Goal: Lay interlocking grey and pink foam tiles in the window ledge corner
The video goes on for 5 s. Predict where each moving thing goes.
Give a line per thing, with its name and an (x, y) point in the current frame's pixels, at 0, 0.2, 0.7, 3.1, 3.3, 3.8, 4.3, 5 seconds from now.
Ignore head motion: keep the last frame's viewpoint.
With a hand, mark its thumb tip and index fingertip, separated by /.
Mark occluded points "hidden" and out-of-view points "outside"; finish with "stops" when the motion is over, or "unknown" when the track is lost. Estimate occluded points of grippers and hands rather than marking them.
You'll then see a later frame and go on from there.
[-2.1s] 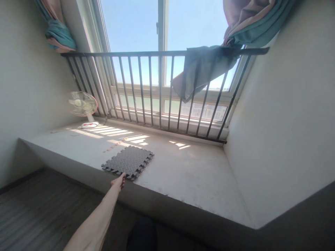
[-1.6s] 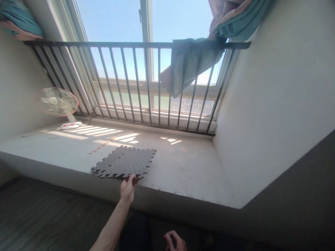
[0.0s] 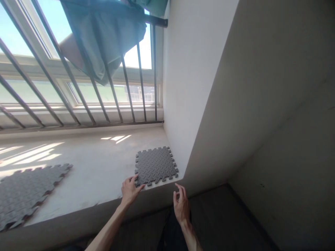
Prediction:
grey foam tile: (25, 192) (25, 192) (25, 192) outside (22, 202) (97, 205) (104, 184) (109, 175)
left hand: (143, 184)/(137, 176) (142, 185)/(137, 177) (143, 187)/(139, 179) (36, 206)/(24, 210) (55, 210)/(44, 212) (119, 229)/(114, 225) (80, 212)/(75, 208) (93, 193)/(87, 191)
right hand: (175, 190)/(175, 184) (173, 183)/(176, 174) (173, 185)/(177, 176) (164, 203)/(164, 201) (164, 203)/(163, 202) (129, 219)/(133, 209) (130, 193)/(137, 186) (132, 185)/(139, 174)

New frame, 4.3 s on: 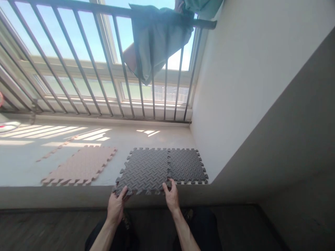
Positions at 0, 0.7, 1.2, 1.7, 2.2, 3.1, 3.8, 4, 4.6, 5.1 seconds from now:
grey foam tile: (146, 169) (147, 163) (147, 164) (146, 164) (147, 164) (146, 164) (145, 164) (145, 164) stops
left hand: (127, 187)/(123, 183) (134, 175)/(129, 172) (130, 177)/(118, 175) (159, 182)/(162, 171) (161, 182)/(166, 173) (162, 184)/(165, 173) (162, 184)/(165, 172) (157, 177)/(159, 167) (139, 165)/(135, 158) (139, 165)/(135, 158)
right hand: (164, 183)/(168, 178) (164, 177)/(169, 168) (164, 179)/(169, 170) (168, 185)/(168, 175) (169, 184)/(166, 176) (168, 172)/(166, 165) (162, 158)/(164, 152) (166, 159)/(169, 153) (165, 158)/(167, 152) (159, 156)/(165, 150)

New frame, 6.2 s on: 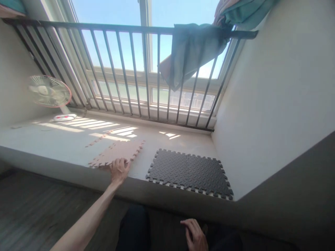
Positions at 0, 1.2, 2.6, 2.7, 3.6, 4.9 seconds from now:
pink foam tile: (118, 152) (166, 163) (202, 146) stops
left hand: (130, 163)/(127, 164) (153, 176)/(150, 172) (193, 154)/(192, 152) (193, 154)/(192, 152) (198, 161)/(198, 155) (195, 184)/(192, 170)
right hand: (186, 226)/(180, 224) (191, 173)/(188, 174) (209, 162)/(211, 158) (209, 161)/(211, 158) (204, 161)/(205, 157) (204, 177)/(207, 170)

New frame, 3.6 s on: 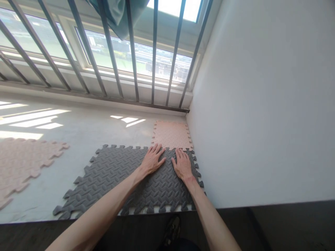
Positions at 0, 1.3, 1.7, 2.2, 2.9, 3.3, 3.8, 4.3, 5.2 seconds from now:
pink foam tile: (22, 163) (22, 163) (22, 163) (29, 164) (28, 159) (98, 168) (128, 154) (135, 132) (139, 133)
left hand: (165, 158)/(166, 149) (155, 198)/(153, 175) (81, 233)/(93, 208) outside outside (66, 238)/(64, 237) (54, 198)/(58, 183) (98, 149)/(94, 141) (110, 146)/(107, 142)
right hand: (173, 158)/(175, 150) (170, 184)/(176, 170) (173, 229)/(172, 208) (176, 239)/(171, 229) (172, 242)/(167, 232) (100, 225)/(99, 217) (125, 188)/(132, 183) (144, 146)/(151, 139) (150, 149)/(150, 147)

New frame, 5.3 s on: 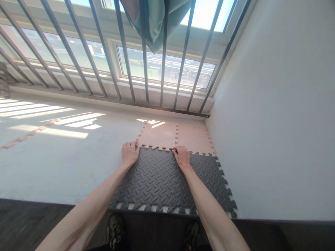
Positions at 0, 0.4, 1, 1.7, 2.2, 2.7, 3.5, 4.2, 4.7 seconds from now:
left hand: (140, 146)/(137, 142) (142, 150)/(143, 144) (154, 159)/(150, 146) (150, 157)/(143, 146) (142, 156)/(143, 146) (149, 156)/(150, 145) stops
right hand: (174, 150)/(173, 150) (173, 154)/(171, 150) (160, 158)/(165, 148) (148, 154)/(151, 147) (142, 154)/(145, 147) (161, 153)/(168, 145) (165, 139)/(173, 135) (166, 133)/(174, 128) (168, 130)/(174, 125)

